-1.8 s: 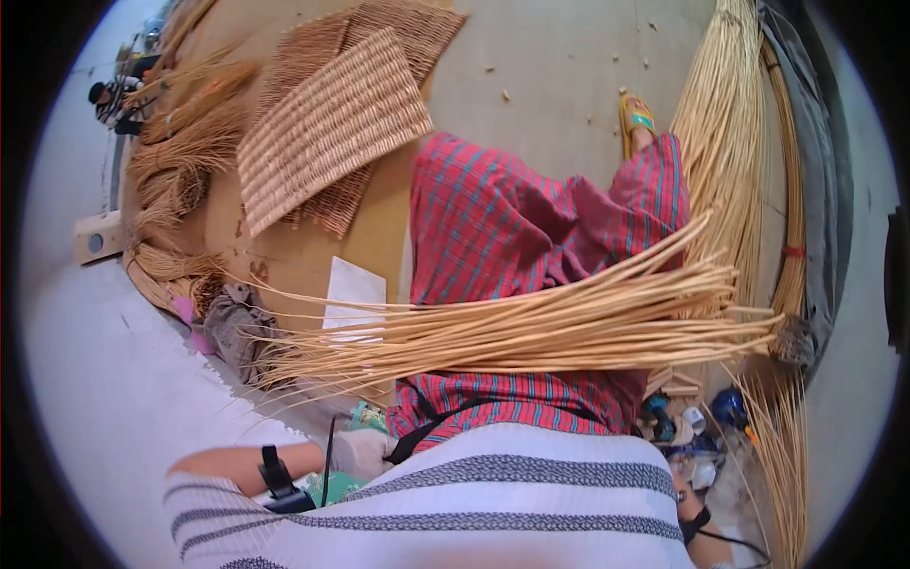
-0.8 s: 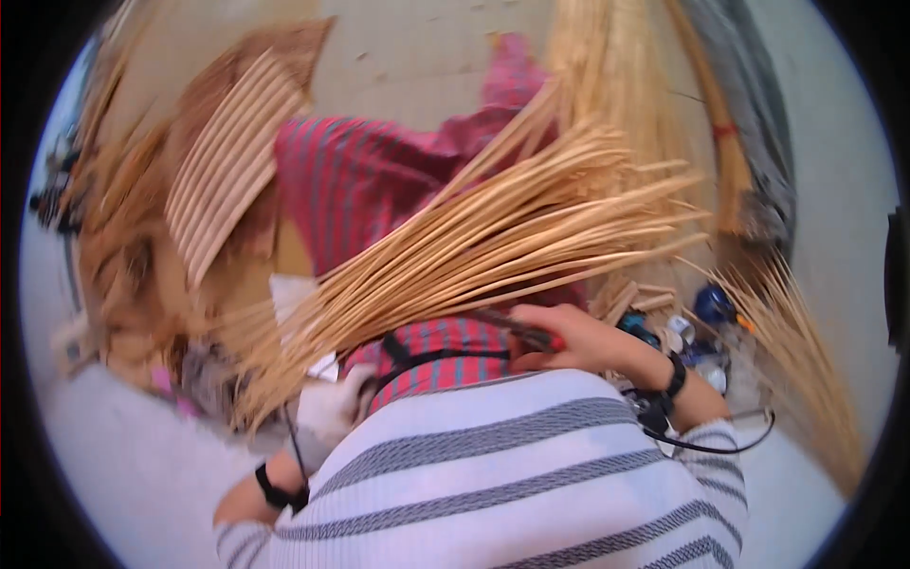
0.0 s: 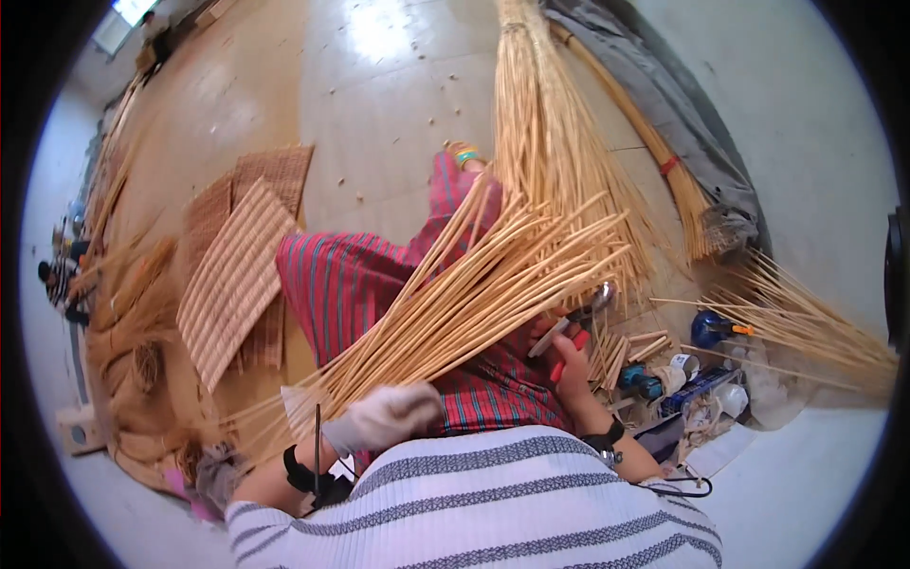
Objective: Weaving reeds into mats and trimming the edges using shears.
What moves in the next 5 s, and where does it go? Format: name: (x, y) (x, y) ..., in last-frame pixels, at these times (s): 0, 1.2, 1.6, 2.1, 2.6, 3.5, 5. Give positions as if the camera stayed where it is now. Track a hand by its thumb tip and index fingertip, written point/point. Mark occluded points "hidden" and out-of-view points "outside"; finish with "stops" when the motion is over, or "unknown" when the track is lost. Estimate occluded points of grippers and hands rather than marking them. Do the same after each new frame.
red-handled pruning shears: (560, 336) (508, 167) (445, 168) (454, 164) (454, 161) (458, 162) (454, 215)
loose bundle of pale reeds: (455, 310) (521, 296) (540, 317) (520, 312) stops
single thin reed: hidden hidden hidden (374, 167) (389, 186) (325, 180) (364, 193)
left hand: (423, 402)/(427, 396) (446, 305)/(463, 298) (430, 299)/(435, 295) (382, 255)/(391, 258) (400, 276)/(401, 271) (358, 262)/(362, 262) (370, 253)/(371, 240)
right hand: (557, 335)/(557, 317) (503, 225)/(501, 222) (419, 197)/(427, 188) (428, 181)/(447, 159) (440, 176)/(454, 164) (431, 185)/(446, 164) (411, 257)/(404, 230)

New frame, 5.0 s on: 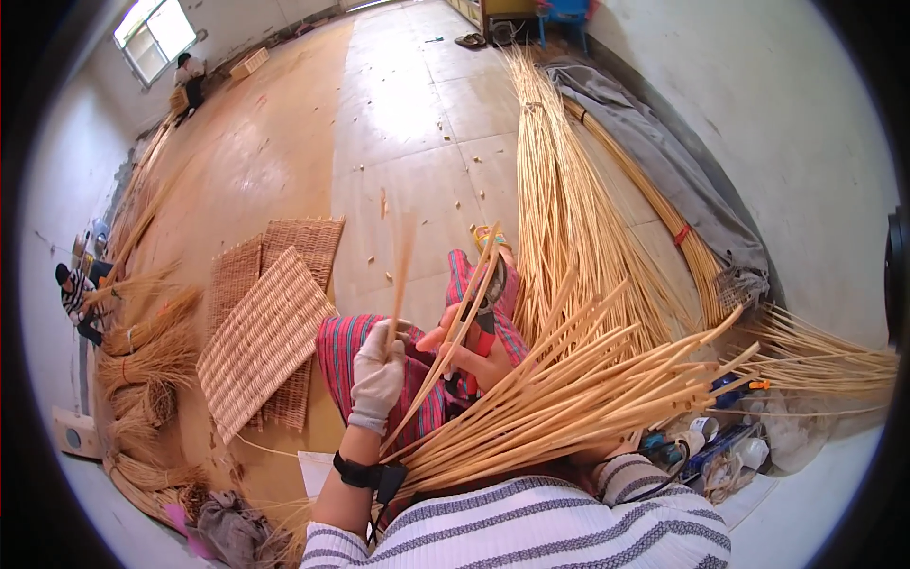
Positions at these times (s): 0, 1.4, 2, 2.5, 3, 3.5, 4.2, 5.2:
red-handled pruning shears: (485, 310) (505, 291) (498, 309) (495, 300) (450, 281) (493, 255) (458, 266) (475, 252)
loose bundle of pale reeds: (540, 413) (540, 413) (540, 413) (525, 401) (514, 400) (511, 388) (522, 399) (526, 395)
left hand: (404, 340)/(405, 329) (165, 565)/(165, 558) (289, 488)/(289, 472) (449, 393)/(461, 388) (405, 367)/(410, 372) (385, 348)/(388, 356) (393, 368)/(403, 379) (408, 377)/(414, 388)
right hand: (446, 348)/(438, 323) (483, 315)/(479, 311) (474, 328)/(474, 323) (469, 310)/(476, 297) (425, 307)/(432, 295) (458, 262)/(483, 233) (432, 291)/(444, 274) (458, 270)/(475, 240)

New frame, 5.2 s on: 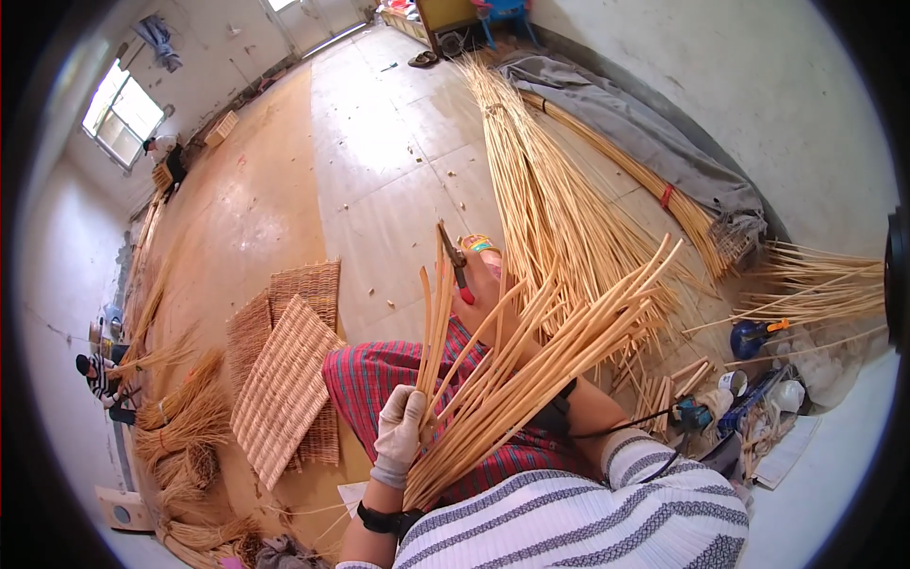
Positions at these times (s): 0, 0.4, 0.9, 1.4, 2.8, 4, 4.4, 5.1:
red-handled pruning shears: (456, 266) (456, 268) (457, 270) (445, 282) (453, 316) (441, 354) (441, 359) (455, 271)
loose bundle of pale reeds: (512, 391) (510, 395) (520, 393) (528, 396) (514, 409) (495, 429) (496, 425) (506, 392)
left hand: (416, 393)/(424, 402) (416, 395)/(424, 403) (420, 398)/(430, 406) (419, 387)/(436, 395) (494, 406)/(495, 392) (484, 393)/(493, 382) (493, 396)/(495, 399) (388, 373)/(400, 380)
right hand: (444, 286)/(455, 254) (449, 289)/(456, 245) (446, 290)/(454, 251) (430, 314)/(431, 292) (444, 350)/(445, 299) (458, 383)/(440, 336) (458, 381)/(439, 340) (439, 296)/(445, 288)

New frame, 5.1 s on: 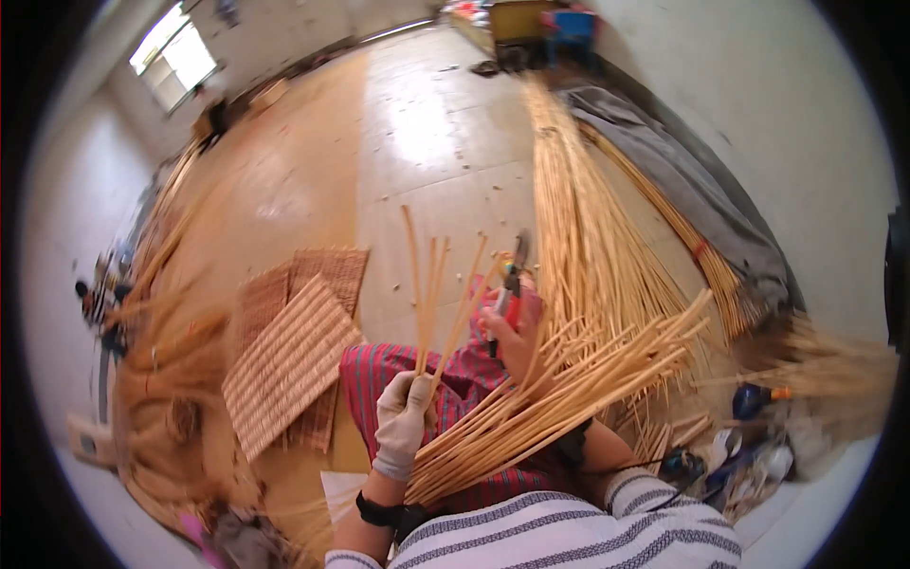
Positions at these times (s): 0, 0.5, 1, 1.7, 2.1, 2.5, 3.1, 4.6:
red-handled pruning shears: (509, 289) (495, 299) (484, 287) (473, 287) (472, 288) (472, 296) (477, 285) (526, 292)
left hand: (423, 377)/(433, 386) (430, 379)/(435, 386) (424, 380)/(430, 389) (431, 388)/(445, 399) (427, 389)/(444, 397) (431, 389)/(447, 400) (438, 406)/(449, 417) (421, 371)/(428, 381)
right hand: (489, 310)/(495, 304) (469, 322)/(500, 288) (460, 314)/(478, 298) (457, 319)/(477, 294) (458, 329)/(473, 311) (460, 326)/(478, 297) (468, 328)/(470, 311) (489, 301)/(495, 292)

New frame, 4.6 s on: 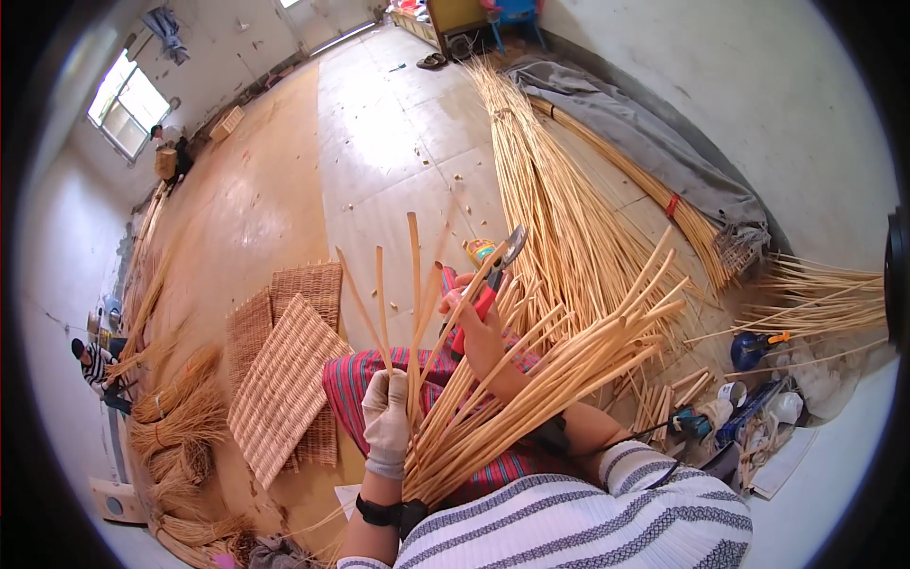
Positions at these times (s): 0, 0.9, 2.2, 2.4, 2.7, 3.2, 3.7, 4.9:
red-handled pruning shears: (489, 280) (460, 272) (471, 251) (481, 256) (454, 279) (441, 296) (473, 299) (462, 302)
left hand: (398, 375)/(408, 383) (402, 375)/(409, 384) (419, 393)/(414, 396) (415, 393)/(411, 396) (416, 395)/(414, 398) (424, 401)/(427, 405) (394, 389)/(418, 385) (400, 382)/(414, 391)
right hand: (452, 295)/(459, 285) (442, 305)/(458, 290) (461, 274)/(478, 236) (467, 284)/(481, 264) (447, 307)/(456, 260) (430, 326)/(447, 302) (441, 331)/(446, 337) (437, 329)/(448, 314)

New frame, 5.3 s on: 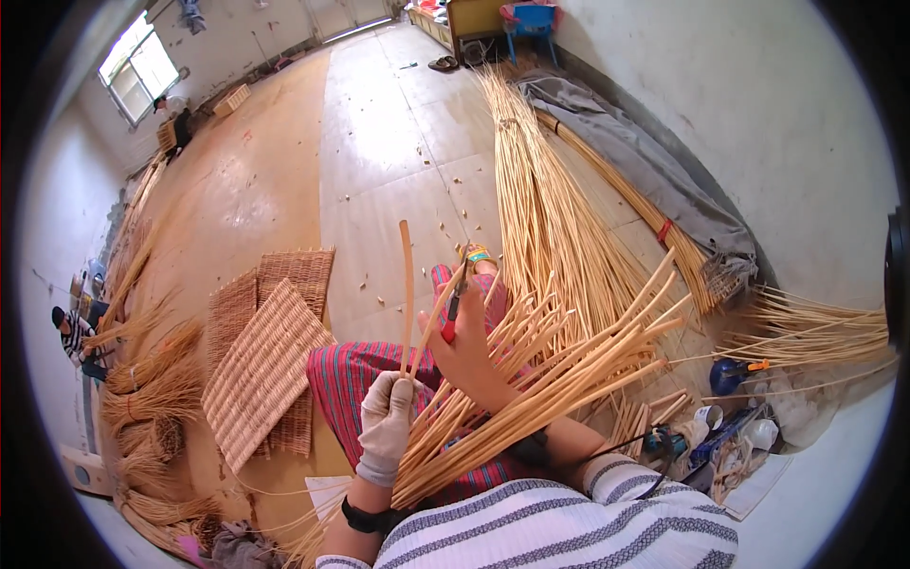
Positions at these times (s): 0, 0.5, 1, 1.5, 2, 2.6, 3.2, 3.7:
red-handled pruning shears: (455, 300) (445, 286) (443, 292) (475, 319) (477, 320) (471, 319) (480, 324) (473, 317)
loose bundle of pale reeds: (505, 408) (501, 407) (496, 415) (501, 423) (514, 419) (527, 402) (519, 413) (517, 364)
left hand: (405, 378)/(415, 387) (400, 385)/(415, 398) (403, 392)/(418, 404) (414, 367)/(423, 372) (478, 403)/(483, 398) (472, 395)/(477, 396) (467, 394)/(469, 380) (353, 437)/(357, 394)
right hand: (426, 317)/(455, 274) (432, 316)/(447, 291) (428, 325)/(440, 283) (442, 341)/(445, 334) (461, 340)/(464, 335) (454, 338)/(453, 329) stops

